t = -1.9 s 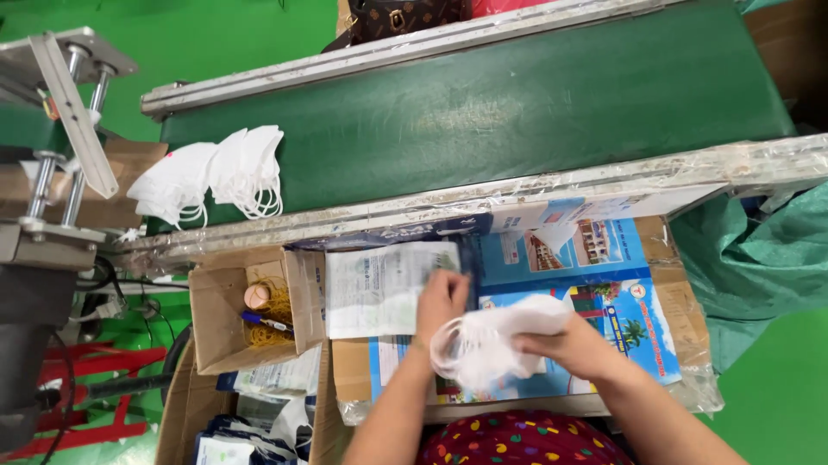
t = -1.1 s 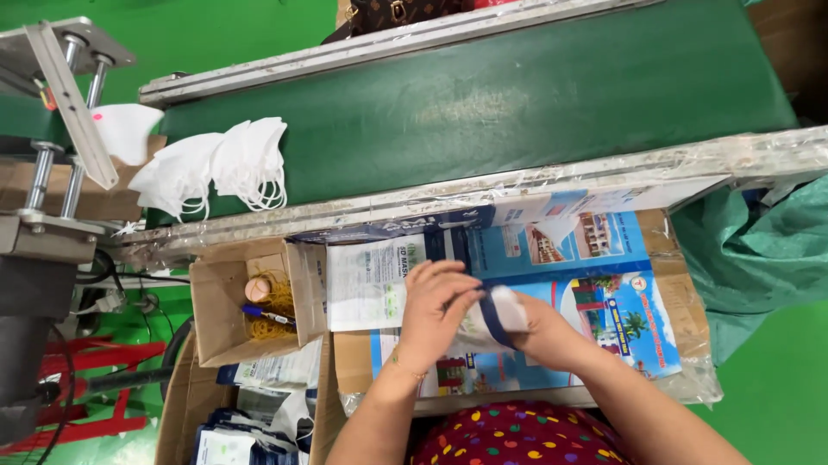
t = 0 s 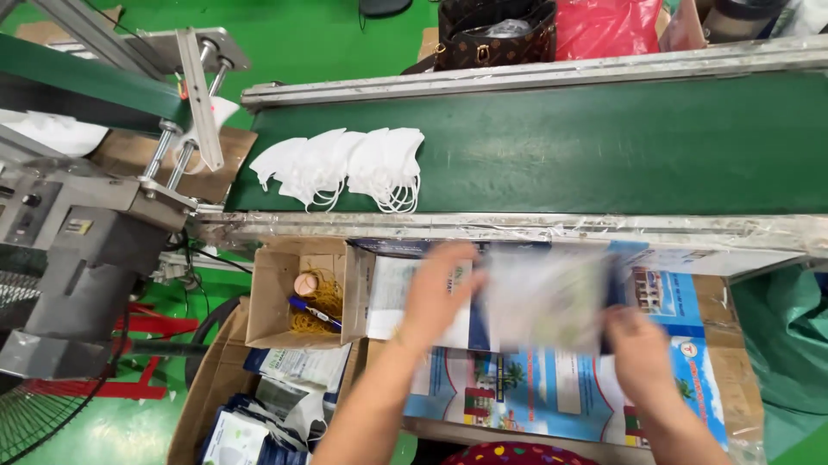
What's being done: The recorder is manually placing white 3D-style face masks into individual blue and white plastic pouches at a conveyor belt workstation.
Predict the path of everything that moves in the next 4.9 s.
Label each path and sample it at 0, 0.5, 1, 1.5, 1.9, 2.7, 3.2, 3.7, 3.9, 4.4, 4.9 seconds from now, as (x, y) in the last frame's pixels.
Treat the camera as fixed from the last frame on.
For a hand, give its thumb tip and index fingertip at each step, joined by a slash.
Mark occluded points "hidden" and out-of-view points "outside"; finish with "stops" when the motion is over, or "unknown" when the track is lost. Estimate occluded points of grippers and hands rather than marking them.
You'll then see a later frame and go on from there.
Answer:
blue and white mask pouch: (550, 298) (795, 125) stops
stack of white face masks: (386, 164) (429, 142) (583, 316) (592, 326) (593, 342) (547, 365) (555, 328) (554, 348) hidden hidden hidden
blue and white mask pouch: (399, 297) (399, 297) (399, 297) (399, 297) (399, 297) (443, 296) (478, 314) (513, 356) (509, 363) (510, 381) (748, 130)
stack of white face masks: (310, 165) (310, 165) (310, 165) (310, 165) (310, 165) (310, 165) (310, 165) (310, 165) (310, 165) (310, 165) (323, 151)
left hand: (480, 279)/(469, 257) (422, 162)/(413, 147) (533, 367)/(545, 294) (533, 355)/(557, 303) (534, 360)/(568, 316) (496, 314)/(485, 314) (522, 334)/(512, 339) (520, 318)/(518, 317) (514, 324)/(509, 319) (521, 350)/(514, 344) (344, 178)/(315, 141)
right hand: (609, 316)/(600, 316) (595, 333)/(591, 307) (548, 352)/(568, 306) (551, 356)/(565, 320) (562, 366)/(556, 340) (539, 374)/(540, 349) (536, 347)/(530, 339) (534, 374)/(530, 363) (540, 363)/(538, 343) (539, 355)/(538, 348) (642, 310)/(625, 296)

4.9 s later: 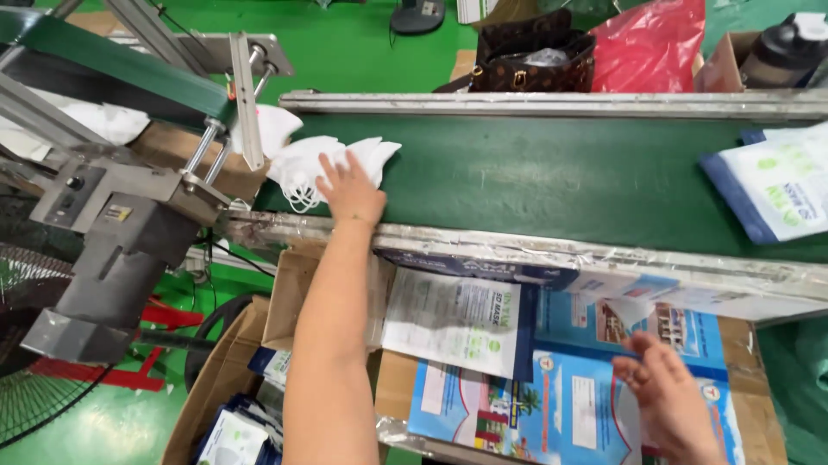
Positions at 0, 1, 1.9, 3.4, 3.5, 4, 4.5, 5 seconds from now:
stack of white face masks: (362, 163) (574, 363) (647, 354) (567, 396) hidden hidden hidden hidden
blue and white mask pouch: (457, 324) (457, 324) (456, 320) (552, 388) (554, 381) (562, 376) (557, 345) hidden
stack of white face masks: (308, 168) (308, 168) (308, 168) (308, 168) (308, 168) (308, 168) (308, 168) (371, 154)
left hand: (372, 190)/(348, 153) (548, 403)/(562, 334) (518, 355)/(515, 348) (535, 354)/(539, 354) (541, 358)/(542, 360) (537, 365)/(539, 358) (512, 318)/(507, 304) (374, 181)/(371, 158)
right hand: (659, 352)/(642, 336) (551, 395)/(572, 350) (676, 359)/(651, 360) (550, 418)/(538, 392) (556, 426)/(553, 417) (566, 392)/(570, 360) (614, 363)/(608, 347) (638, 364)/(621, 350)

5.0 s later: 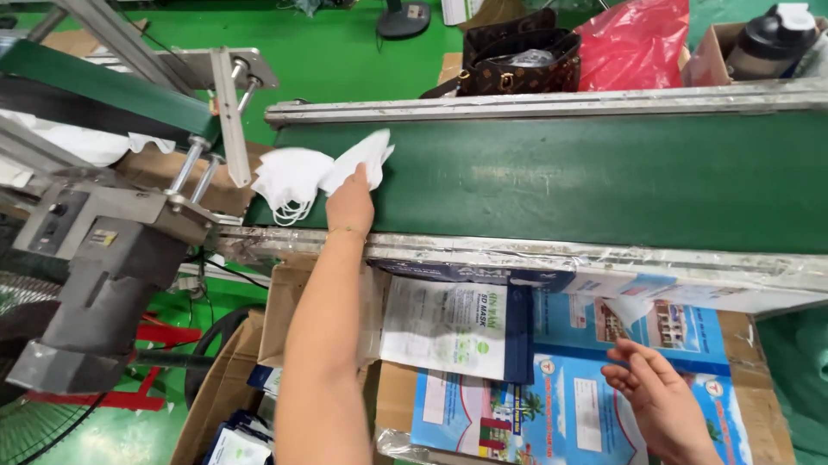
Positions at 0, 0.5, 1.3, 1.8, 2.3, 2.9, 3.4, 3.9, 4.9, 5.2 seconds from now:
stack of white face masks: (361, 161) (578, 337) (596, 383) (577, 384) (562, 366) hidden hidden hidden hidden hidden
blue and white mask pouch: (454, 328) (454, 328) (454, 328) (452, 321) (527, 316) (555, 395) (557, 396) (657, 269) outside outside
stack of white face masks: (291, 181) (291, 181) (291, 181) (291, 181) (291, 181) (291, 181) (291, 181) (291, 181) (559, 335) (572, 365)
left hand: (366, 189)/(362, 165) (545, 352)/(542, 305) (535, 358)/(549, 327) (503, 331)/(498, 322) (528, 364)/(521, 365) (553, 372)/(552, 371) (545, 380)/(545, 370) (464, 253)/(450, 226) (536, 358)/(538, 306) (563, 405)/(569, 328)
right hand: (641, 358)/(623, 344) (590, 362)/(591, 332) (604, 398)/(598, 380) (602, 401)/(586, 385) (558, 366)/(563, 352) (566, 431)/(551, 417) (561, 389)/(552, 372) (692, 322)/(668, 300) (589, 370)/(596, 344) (578, 385)/(587, 351)

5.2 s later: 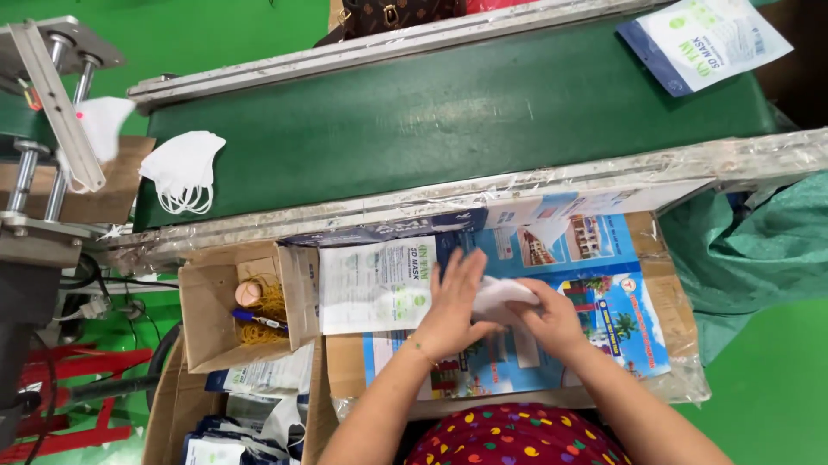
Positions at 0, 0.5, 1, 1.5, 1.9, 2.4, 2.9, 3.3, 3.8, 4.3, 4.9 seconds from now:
stack of white face masks: (502, 298) (514, 312) (534, 264) (464, 318) (485, 304) hidden hidden hidden hidden hidden hidden
blue and white mask pouch: (380, 284) (380, 284) (374, 288) (422, 274) (410, 291) (441, 331) (447, 350) (524, 219) (690, 51) stops
stack of white face masks: (182, 165) (182, 165) (182, 165) (182, 165) (182, 165) (182, 165) (182, 165) (182, 165) (259, 136) (472, 259) (492, 292)
left hand: (499, 339)/(491, 266) (498, 324)/(505, 284) (447, 292)/(435, 269) (472, 325)/(462, 308) (466, 304)/(459, 311) (438, 293)/(437, 294) (466, 319)/(464, 312) (387, 239)/(371, 218) (267, 157)/(262, 137) (449, 274)/(457, 261) (475, 325)/(481, 285)
right hand: (512, 314)/(516, 280) (522, 322)/(514, 303) (551, 285)/(551, 263) (481, 320)/(480, 301) (489, 326)/(481, 317) (491, 352)/(478, 316) (494, 323)/(497, 323) (589, 241)/(568, 241) (565, 286)/(552, 278) (544, 261)/(508, 245) (520, 300)/(518, 284)

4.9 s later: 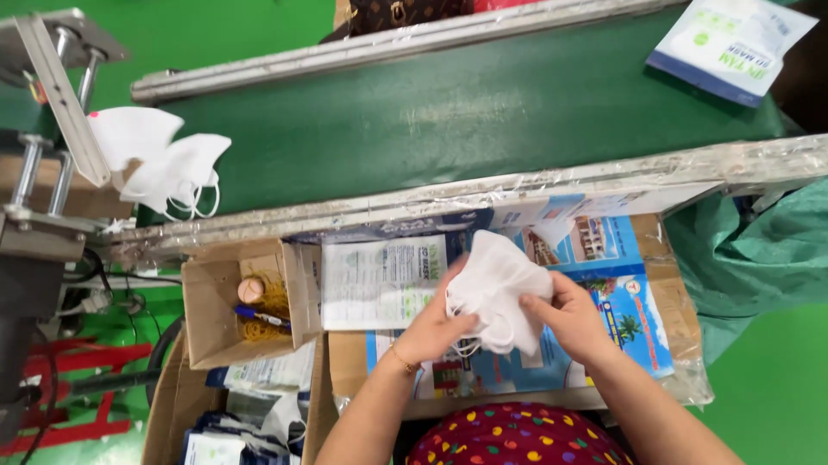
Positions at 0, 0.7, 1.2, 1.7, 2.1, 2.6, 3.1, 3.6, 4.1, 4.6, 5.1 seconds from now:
stack of white face masks: (497, 292) (507, 321) (528, 285) (521, 297) (487, 334) (497, 302) (492, 330) hidden hidden hidden hidden
blue and white mask pouch: (386, 282) (386, 282) (380, 293) (383, 290) (411, 296) (427, 301) (454, 338) (471, 327) (479, 345) (727, 41) (727, 41)
stack of white face masks: (177, 173) (177, 173) (177, 173) (177, 173) (177, 173) (177, 173) (177, 173) (177, 173) (177, 173) (248, 148) (425, 210)
left hand: (478, 324)/(485, 285) (498, 342)/(512, 301) (460, 294)/(451, 270) (457, 283)/(449, 264) (460, 295)/(447, 302) (478, 311)/(475, 311) (460, 300)/(455, 297) (442, 286)/(442, 286) (477, 329)/(474, 321) (291, 171)/(236, 130) (410, 226)/(413, 207)
right hand: (524, 301)/(522, 284) (527, 327)/(519, 304) (557, 302)/(550, 276) (556, 311)/(533, 286) (503, 330)/(500, 300) (496, 325)/(494, 329) (500, 353)/(479, 331) (499, 327)/(499, 315) (501, 325)/(492, 317) (599, 256)/(578, 241) (547, 279)/(528, 239)

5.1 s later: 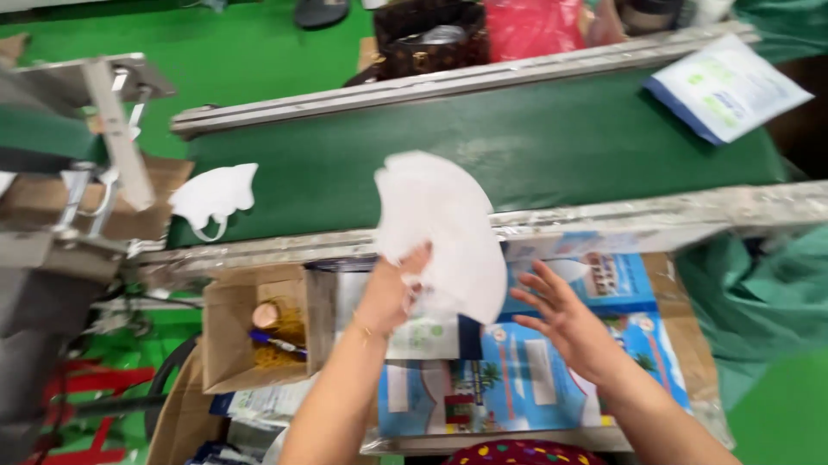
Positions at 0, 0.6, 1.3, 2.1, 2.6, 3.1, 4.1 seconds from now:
stack of white face masks: (440, 236) (453, 265) (522, 323) (577, 300) (478, 339) (510, 323) hidden
blue and white mask pouch: (424, 331) (424, 331) (424, 331) (396, 310) (448, 293) (481, 339) (478, 356)
left hand: (423, 252)/(425, 233) (433, 285)/(441, 265) (505, 359)/(500, 287) (458, 319)/(447, 293) (474, 332)/(462, 326) (470, 307)/(468, 294) (481, 332)/(472, 328)
right hand: (555, 307)/(536, 268) (578, 295)/(575, 282) (518, 346)/(525, 297) (585, 308)/(580, 303) (488, 339)/(488, 319) (500, 348)/(491, 345) (507, 353)/(518, 354)

